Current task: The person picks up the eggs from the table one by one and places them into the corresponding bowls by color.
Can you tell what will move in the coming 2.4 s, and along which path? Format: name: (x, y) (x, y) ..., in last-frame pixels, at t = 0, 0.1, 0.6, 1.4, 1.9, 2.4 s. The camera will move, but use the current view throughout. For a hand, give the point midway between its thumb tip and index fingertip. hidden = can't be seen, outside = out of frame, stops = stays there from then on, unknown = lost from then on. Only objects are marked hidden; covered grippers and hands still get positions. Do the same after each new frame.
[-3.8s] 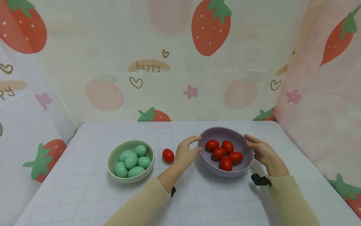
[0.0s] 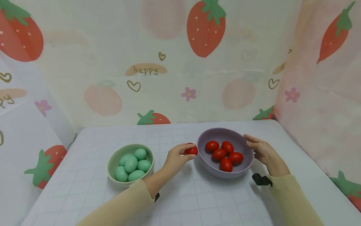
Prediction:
red egg: (191, 150) (194, 150) (208, 144) (217, 139) (221, 141) hidden
left hand: (192, 148) (196, 148) (209, 144) (216, 137) (220, 139) unknown

